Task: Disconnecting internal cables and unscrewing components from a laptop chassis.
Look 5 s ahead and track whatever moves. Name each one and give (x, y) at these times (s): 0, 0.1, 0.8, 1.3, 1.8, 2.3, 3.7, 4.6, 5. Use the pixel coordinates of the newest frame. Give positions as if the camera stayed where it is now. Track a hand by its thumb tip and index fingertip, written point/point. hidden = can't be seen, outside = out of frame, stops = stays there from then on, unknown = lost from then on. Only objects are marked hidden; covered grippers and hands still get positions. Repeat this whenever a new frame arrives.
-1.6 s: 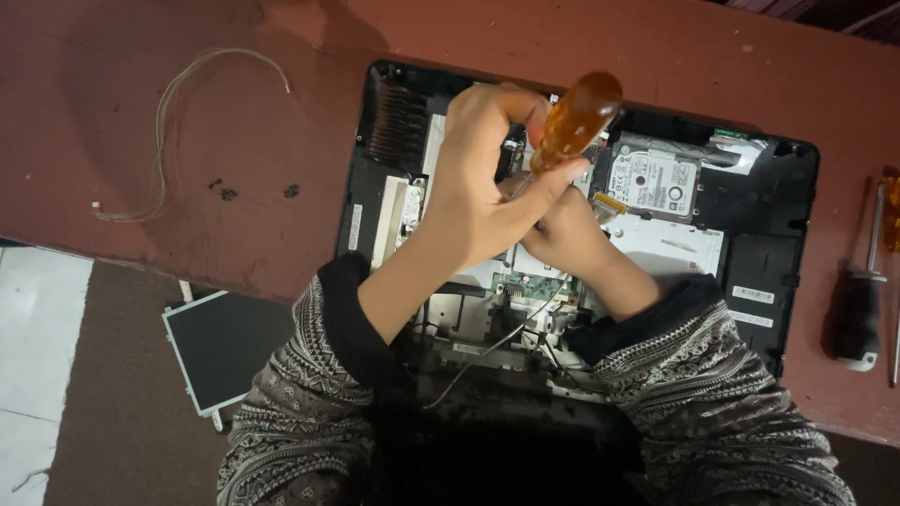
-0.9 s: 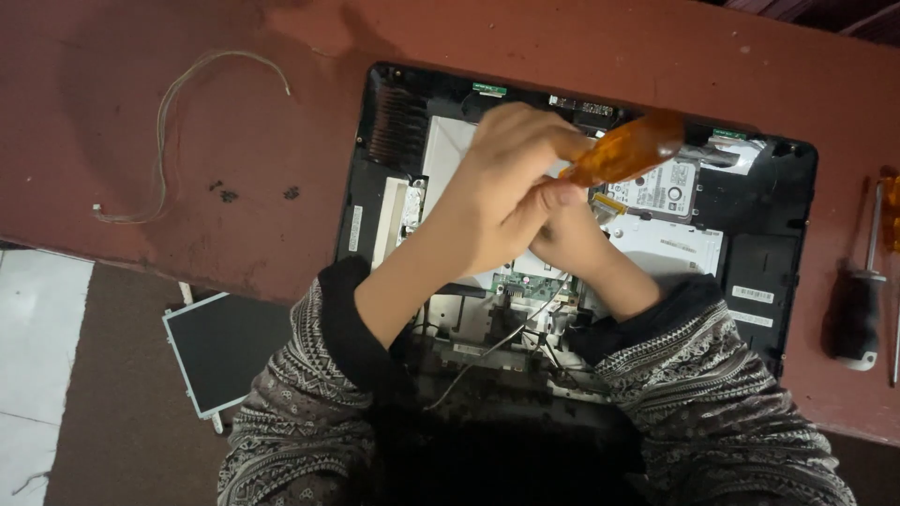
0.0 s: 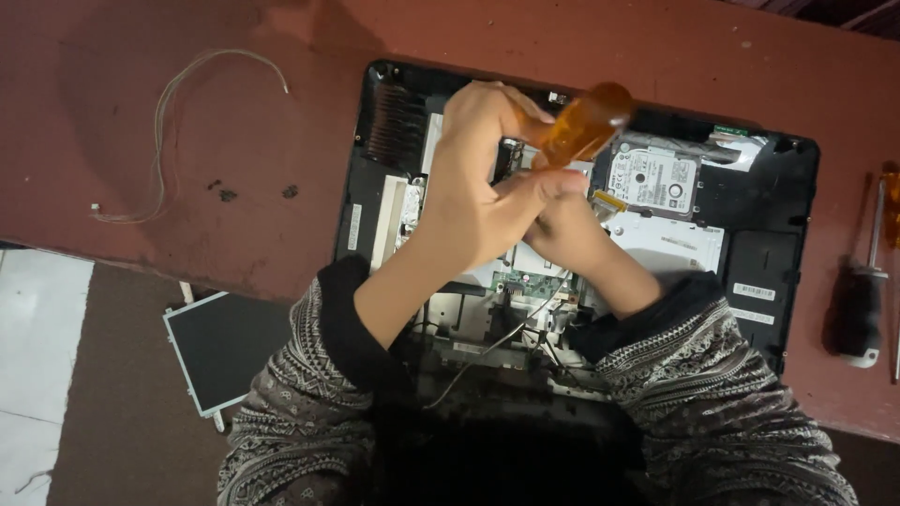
amber-handled screwdriver: (572, 136) (561, 123) (568, 138) (567, 105) (574, 125) (568, 119) (576, 128) (576, 110) (563, 110)
left hand: (582, 177)/(542, 148) (578, 170)/(527, 147) (576, 181)/(548, 143) (527, 150)/(558, 129) (569, 169)/(545, 118) (571, 164)/(539, 133) (586, 165)/(541, 151) (551, 167)/(563, 141) (569, 159)/(524, 138)
right hand: (523, 212)/(505, 207) (524, 209)/(504, 202) (528, 209)/(510, 207) (533, 210)/(522, 212) (527, 210)/(507, 202) (533, 207)/(523, 211) (524, 209)/(526, 219) (529, 209)/(517, 213) (530, 208)/(527, 214)

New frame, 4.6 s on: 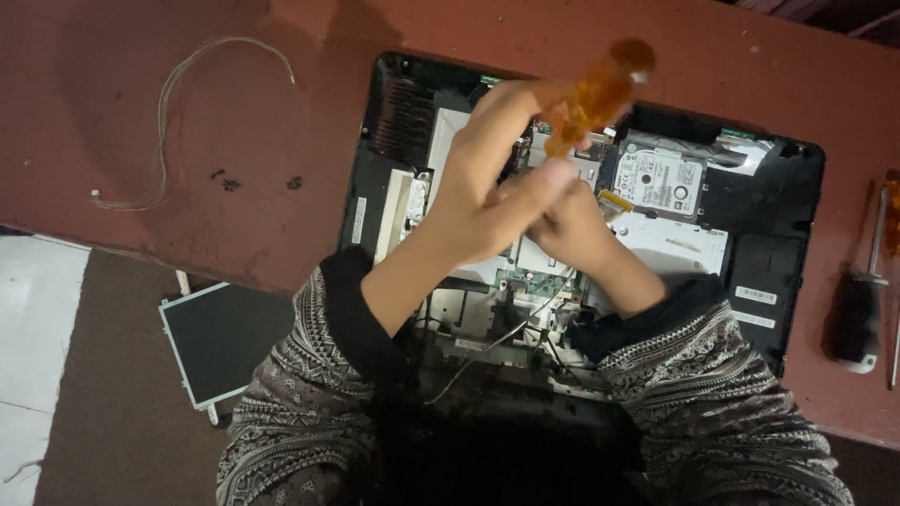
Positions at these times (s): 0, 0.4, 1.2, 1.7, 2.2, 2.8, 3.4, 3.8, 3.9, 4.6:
amber-handled screwdriver: (589, 107) (576, 107) (605, 140) (605, 118) (585, 101) (610, 191) (562, 157) (547, 172) (553, 166) (569, 219)
left hand: (569, 162)/(580, 136) (584, 155)/(539, 133) (584, 166)/(608, 153) (567, 163)/(578, 129) (586, 149)/(545, 131) (556, 212)/(573, 211) (517, 179)/(519, 201) (514, 205)/(573, 194) (518, 206)/(580, 185) (557, 287)/(544, 236)
right hand: (536, 207)/(524, 211) (536, 206)/(533, 212) (536, 204)/(519, 203) (537, 205)/(519, 200) (530, 203)/(512, 196) (512, 243)/(522, 259) (488, 245)/(482, 258) (499, 247)/(480, 262) (495, 247)/(479, 262) (507, 257)/(513, 268)

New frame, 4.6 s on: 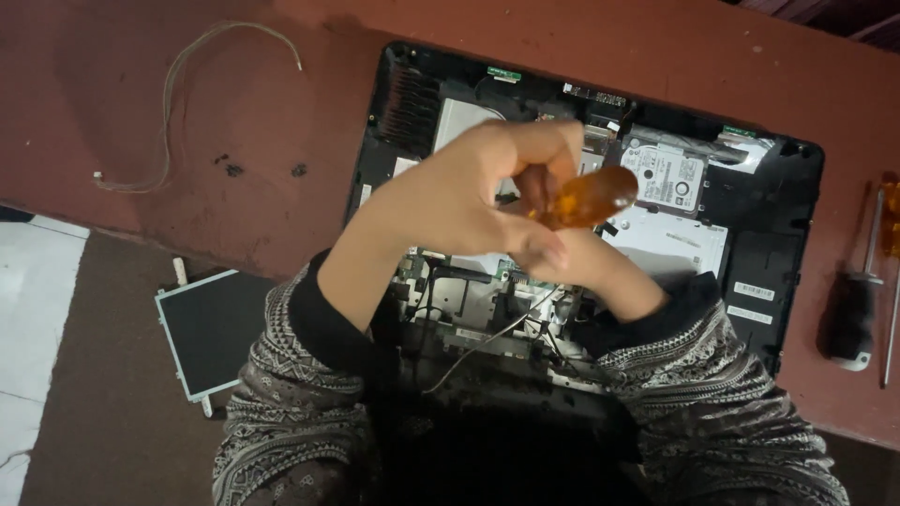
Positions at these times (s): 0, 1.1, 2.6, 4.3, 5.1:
amber-handled screwdriver: (577, 204) (550, 149) (587, 180) (559, 210) (574, 212)
left hand: (570, 260)/(555, 212) (590, 185)/(559, 115) (611, 202)/(570, 167) (646, 205)/(564, 160) (613, 224)/(576, 186)
right hand: (511, 246)/(516, 257) (507, 228)/(491, 230) (591, 200)/(644, 132) (630, 196)/(564, 162) (633, 191)/(547, 155)

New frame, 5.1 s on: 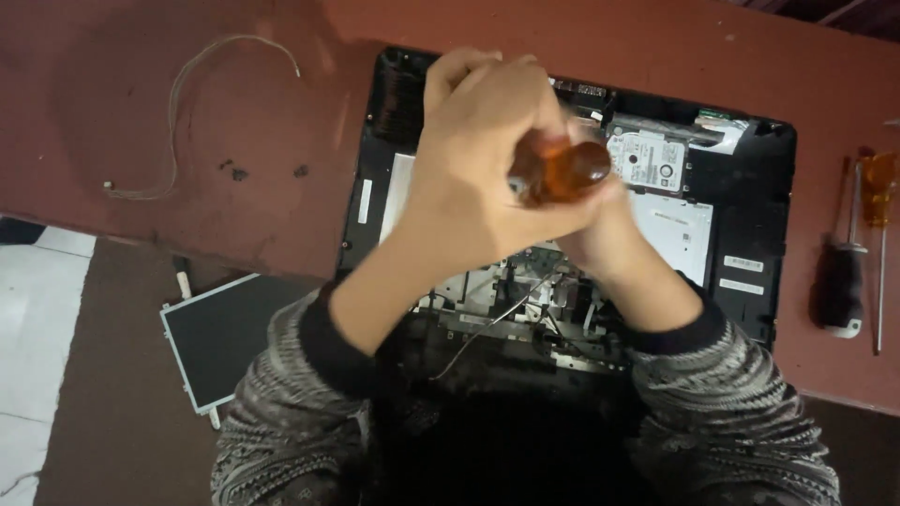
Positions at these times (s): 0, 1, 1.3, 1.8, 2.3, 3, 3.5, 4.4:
amber-handled screwdriver: (557, 173) (577, 143) (610, 136) (545, 164) (538, 200) (513, 151) (518, 177) (560, 176)
left hand: (594, 185)/(556, 148) (569, 226)/(546, 55) (574, 206)/(585, 108) (548, 198)/(512, 191) (526, 224)/(547, 135) (549, 143)/(553, 69) (584, 173)/(520, 155) (579, 198)/(531, 196)
right hand: (606, 144)/(529, 123) (685, 101)/outside (708, 34)/outside (517, 211)/(525, 143) (523, 151)/(520, 212) (484, 200)/(485, 120) (586, 158)/(557, 116) (626, 170)/(599, 123)

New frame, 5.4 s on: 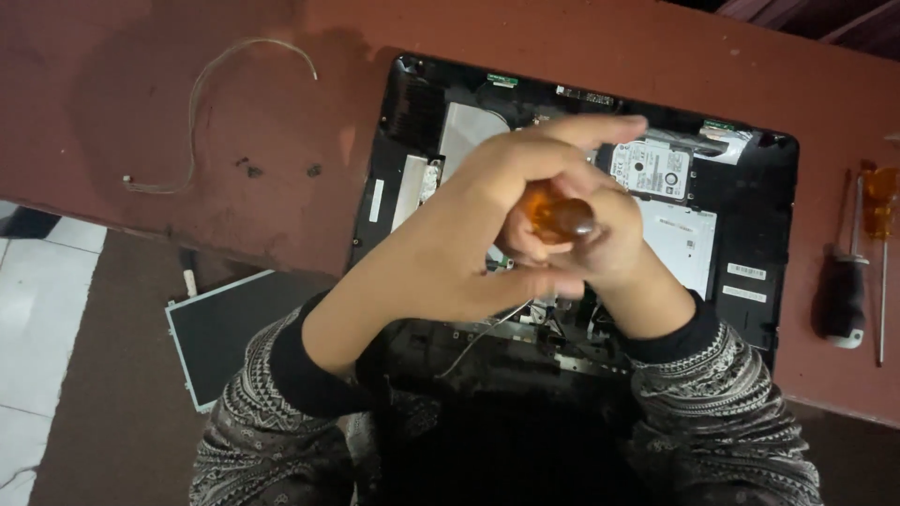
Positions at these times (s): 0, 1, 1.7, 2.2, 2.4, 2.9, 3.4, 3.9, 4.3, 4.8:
amber-handled screwdriver: (550, 214) (600, 182) (640, 189) (636, 182) (640, 188) (642, 199) (641, 200) (653, 186) (656, 185) (578, 187)
left hand: (585, 269)/(598, 192) (585, 217)/(583, 150) (607, 216)/(619, 156) (605, 212)/(618, 155) (608, 217)/(618, 160) (608, 224)/(615, 175) (619, 242)/(604, 196) (606, 241)/(542, 151) (607, 208)/(650, 140) (621, 199)/(610, 171)
right hand: (572, 171)/(522, 216) (617, 198)/(614, 147) (664, 210)/(657, 149) (665, 207)/(650, 147) (673, 207)/(649, 149) (681, 206)/(645, 171) (679, 170)/(625, 173) (703, 132)/(649, 155) (672, 114)/(633, 217) (600, 179)/(578, 172)

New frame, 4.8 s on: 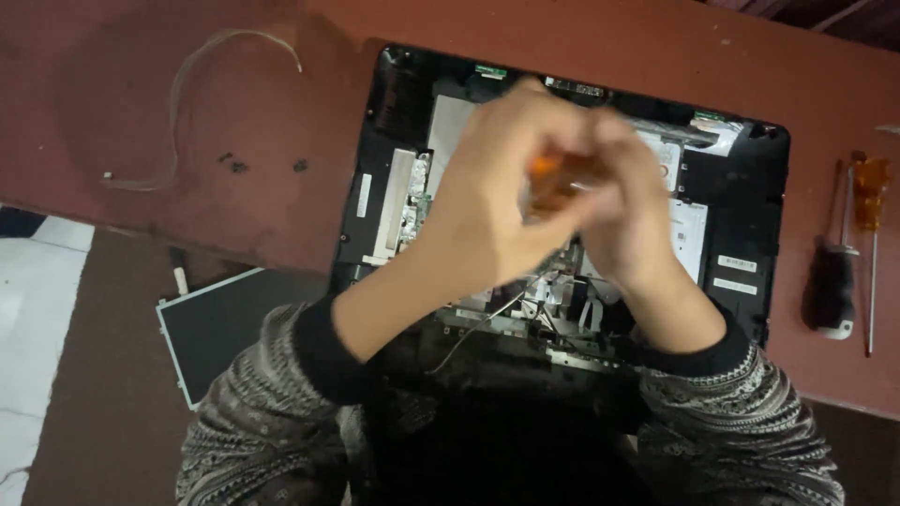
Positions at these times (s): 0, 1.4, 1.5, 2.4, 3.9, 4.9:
amber-handled screwdriver: (560, 180) (621, 186) (610, 193) (595, 166) (563, 191) (583, 166)
left hand: (603, 192)/(590, 164) (583, 220)/(610, 128) (587, 213)/(616, 156) (571, 202)/(573, 189) (614, 266)/(620, 175) (581, 181)/(612, 99)
right hand: (583, 172)/(561, 165) (818, 86)/outside (774, 101)/(675, 36) (714, 125)/(625, 119) (536, 215)/(530, 223) (546, 217)/(535, 222)

